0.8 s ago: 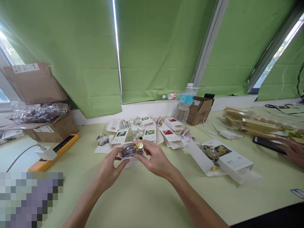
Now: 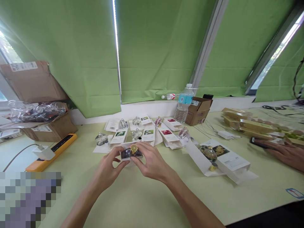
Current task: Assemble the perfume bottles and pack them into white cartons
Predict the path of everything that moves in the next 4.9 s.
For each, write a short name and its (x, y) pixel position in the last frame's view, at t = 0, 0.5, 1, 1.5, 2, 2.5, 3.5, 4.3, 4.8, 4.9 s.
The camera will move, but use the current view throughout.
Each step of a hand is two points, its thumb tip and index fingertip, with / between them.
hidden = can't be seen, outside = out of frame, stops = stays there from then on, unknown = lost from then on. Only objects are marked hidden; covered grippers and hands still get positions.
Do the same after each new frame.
right hand: (134, 158)/(131, 150) (133, 158)/(131, 151) (134, 157)/(131, 147) (133, 157)/(129, 150) (133, 157)/(133, 153) (133, 158)/(134, 159) (131, 158)/(131, 162) (131, 159)/(131, 162) (131, 157)/(134, 163) (131, 157)/(135, 164)

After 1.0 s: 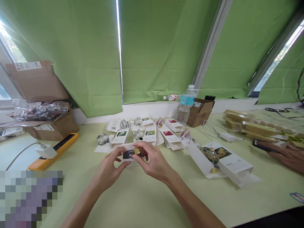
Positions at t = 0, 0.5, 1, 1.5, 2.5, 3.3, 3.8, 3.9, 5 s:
right hand: (136, 157)/(133, 148) (135, 157)/(131, 150) (135, 157)/(135, 154) (135, 158)/(136, 159) (133, 158)/(132, 162) (133, 159)/(133, 162) (133, 158)/(136, 163) (133, 158)/(137, 164) (134, 158)/(138, 166)

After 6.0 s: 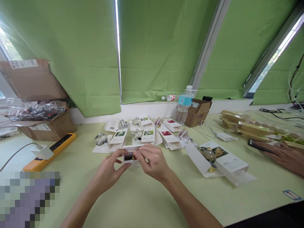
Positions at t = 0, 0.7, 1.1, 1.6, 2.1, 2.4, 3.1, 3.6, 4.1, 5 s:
left hand: (129, 163)/(130, 155) (127, 155)/(126, 153) (126, 153)/(125, 149) (127, 152)/(125, 148) (128, 153)/(125, 148) (128, 150)/(125, 148) (128, 150)/(125, 147) (127, 148)/(129, 149) (128, 149)/(129, 147) (129, 149)/(130, 145)
right hand: (137, 154)/(137, 161) (143, 143)/(141, 150) (139, 145)/(140, 148) (145, 139)/(143, 148) (139, 149)/(144, 146) (139, 148)/(144, 146) (139, 149)/(143, 148) (139, 148)/(144, 148) (139, 149)/(144, 149) (139, 146)/(139, 146)

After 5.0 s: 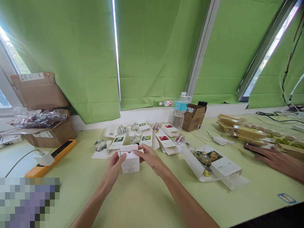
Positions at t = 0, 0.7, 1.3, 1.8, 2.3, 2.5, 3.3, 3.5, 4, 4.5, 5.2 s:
left hand: (126, 154)/(128, 150) (118, 151)/(128, 148) (122, 154)/(129, 151) stops
right hand: (135, 151)/(136, 151) (135, 154)/(134, 154) (135, 154)/(133, 155) (135, 153)/(133, 155) (135, 154)/(134, 156) (135, 153)/(134, 156) (134, 153)/(133, 156) (134, 154)/(133, 156) (134, 153)/(132, 156) (146, 140)/(137, 149) (141, 148)/(134, 156)

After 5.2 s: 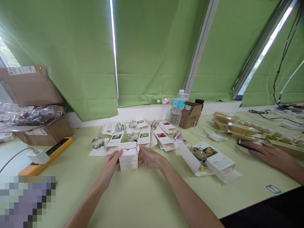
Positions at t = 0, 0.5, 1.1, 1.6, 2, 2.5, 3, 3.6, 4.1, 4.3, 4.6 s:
left hand: (122, 151)/(127, 150) (122, 151)/(127, 150) (123, 151)/(128, 151) (123, 151)/(128, 152) (123, 151)/(126, 149) (122, 151)/(122, 146) (122, 152)/(123, 148) (121, 151)/(123, 146) (120, 151)/(122, 146) (121, 151)/(123, 148) (121, 152)/(123, 149)
right hand: (139, 145)/(132, 153) (135, 147)/(132, 154) (134, 150)/(133, 156) (134, 150)/(132, 156) (134, 150)/(133, 155) (134, 150)/(131, 145) (135, 149)/(133, 146) stops

